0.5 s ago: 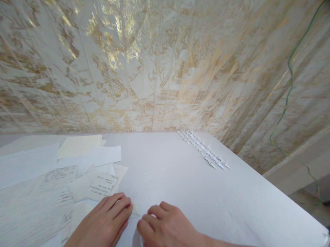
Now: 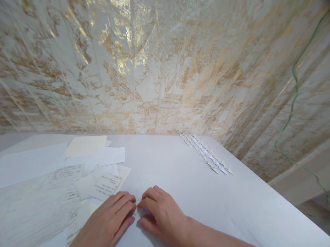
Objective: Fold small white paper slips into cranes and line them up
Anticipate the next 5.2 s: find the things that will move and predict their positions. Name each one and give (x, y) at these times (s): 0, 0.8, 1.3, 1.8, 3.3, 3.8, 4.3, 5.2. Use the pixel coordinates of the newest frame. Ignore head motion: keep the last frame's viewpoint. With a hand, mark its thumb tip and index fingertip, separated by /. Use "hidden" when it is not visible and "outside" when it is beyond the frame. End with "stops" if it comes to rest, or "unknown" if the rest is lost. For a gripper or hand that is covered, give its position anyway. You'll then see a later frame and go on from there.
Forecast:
small folded white paper slip: (137, 209) (136, 207) (135, 211) (134, 211) (134, 208) (136, 202) (133, 217) (134, 216)
left hand: (133, 214)/(138, 210) (134, 201)/(135, 203) (126, 214)/(138, 211) (105, 232)/(131, 221) (105, 234)/(134, 221) (107, 233)/(137, 216) (132, 216)/(136, 218) (132, 209)/(128, 220)
right hand: (137, 224)/(137, 212) (144, 201)/(144, 209) (143, 211)/(137, 214) (138, 213)/(138, 215) (144, 204)/(132, 196) (137, 210)/(132, 192) (143, 223)/(135, 227) (142, 230)/(135, 230)

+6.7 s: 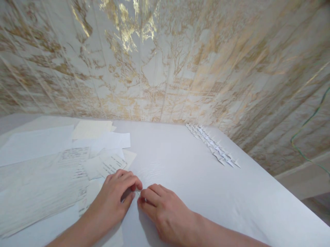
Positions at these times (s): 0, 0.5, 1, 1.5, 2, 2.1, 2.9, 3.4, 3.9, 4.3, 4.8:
small folded white paper slip: (138, 194) (141, 194) (136, 186) (131, 187) (128, 187) (129, 188) (134, 193) (133, 193) (141, 193) stops
left hand: (130, 192)/(138, 194) (135, 191)/(137, 199) (139, 190)/(135, 191) (129, 184)/(126, 200) (125, 182)/(122, 194) (126, 184)/(124, 194) (132, 195)/(132, 201) (131, 189)/(128, 192) (135, 195)/(142, 196) (139, 192)/(139, 197) (138, 192)/(140, 200)
right hand: (144, 213)/(138, 212) (150, 202)/(143, 198) (145, 185)/(142, 188) (134, 190)/(137, 202) (131, 198)/(134, 210) (132, 198)/(135, 210) (142, 195)/(136, 194) (138, 188)/(136, 187) (148, 191)/(142, 193) (151, 188)/(148, 193) (150, 189)/(149, 193)

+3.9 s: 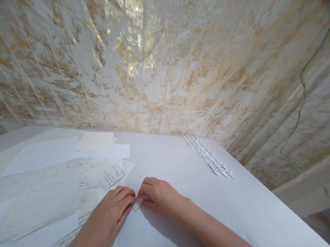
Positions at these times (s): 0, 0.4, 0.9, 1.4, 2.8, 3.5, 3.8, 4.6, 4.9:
small folded white paper slip: (138, 203) (139, 203) (140, 203) (141, 203) (137, 201) (138, 189) (137, 187) (139, 190) (138, 188)
left hand: (132, 205)/(138, 207) (135, 202)/(136, 207) (135, 202)/(136, 210) (137, 199)/(139, 203) (140, 191)/(141, 196) (138, 183)/(135, 178) (145, 187)/(146, 188) (148, 188)/(146, 194) (143, 185)/(143, 192)
right hand: (144, 202)/(138, 203) (148, 199)/(144, 203) (146, 199)/(145, 203) (146, 200)/(144, 201) (139, 200)/(141, 195) (139, 187)/(145, 189) (142, 187)/(142, 187) (144, 188)/(137, 192) (144, 186)/(140, 185)

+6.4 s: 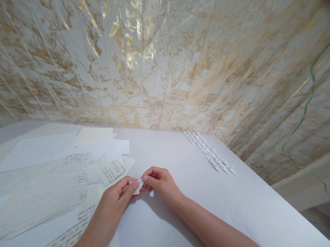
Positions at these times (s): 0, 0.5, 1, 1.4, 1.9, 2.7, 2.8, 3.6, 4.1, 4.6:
small folded white paper slip: (137, 187) (138, 185) (142, 186) (141, 182) (141, 183) (145, 192) (145, 194) (145, 194) (145, 191) (143, 193)
left hand: (141, 180)/(142, 187) (145, 183)/(146, 191) (148, 187)/(151, 188) (142, 181)/(142, 186) (142, 188)/(139, 191) (141, 200)/(147, 197) (142, 199)/(147, 196) (142, 189)/(144, 195) (144, 185)/(143, 194) (141, 185)/(142, 191)
right hand: (140, 178)/(143, 182) (139, 179)/(146, 182) (143, 176)/(149, 180) (147, 172)/(150, 180) (145, 172)/(148, 178) (150, 194)/(146, 191) (149, 193)/(146, 192) (151, 186)/(148, 189) (145, 189)/(147, 188) (142, 192)/(143, 187)

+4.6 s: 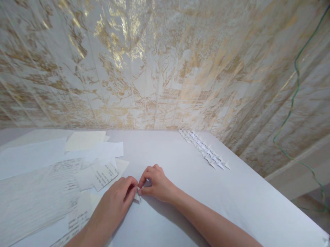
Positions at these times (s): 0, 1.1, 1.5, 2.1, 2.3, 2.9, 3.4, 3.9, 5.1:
small folded white paper slip: (138, 196) (135, 198) (136, 197) (137, 184) (137, 182) (136, 181) (135, 185) (137, 188) (137, 182)
left hand: (135, 187)/(137, 193) (139, 185)/(134, 196) (138, 187)/(135, 196) (135, 179)/(130, 173) (134, 183)/(133, 175) (145, 182)/(143, 182) (145, 188)/(143, 188) (144, 193)/(143, 192) (141, 179)/(141, 187)
right hand: (138, 194)/(138, 190) (135, 194)/(139, 190) (135, 194)/(139, 191) (138, 178)/(143, 180) (138, 177)/(144, 180) (139, 182)/(144, 183) (138, 184)/(140, 187) (143, 187)/(135, 193) (140, 178)/(141, 183)

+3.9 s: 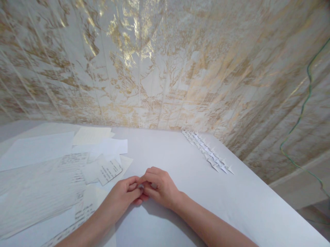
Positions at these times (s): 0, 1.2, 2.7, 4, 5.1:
small folded white paper slip: (140, 185) (141, 179) (142, 180) (139, 178) (142, 180)
left hand: (147, 190)/(146, 190) (145, 177)/(144, 185) (150, 181)/(143, 195) (144, 174)/(141, 184) (142, 181)/(139, 185)
right hand: (146, 184)/(139, 190) (144, 176)/(144, 180) (141, 173)/(149, 179) (143, 179)/(141, 184) (143, 177)/(144, 183)

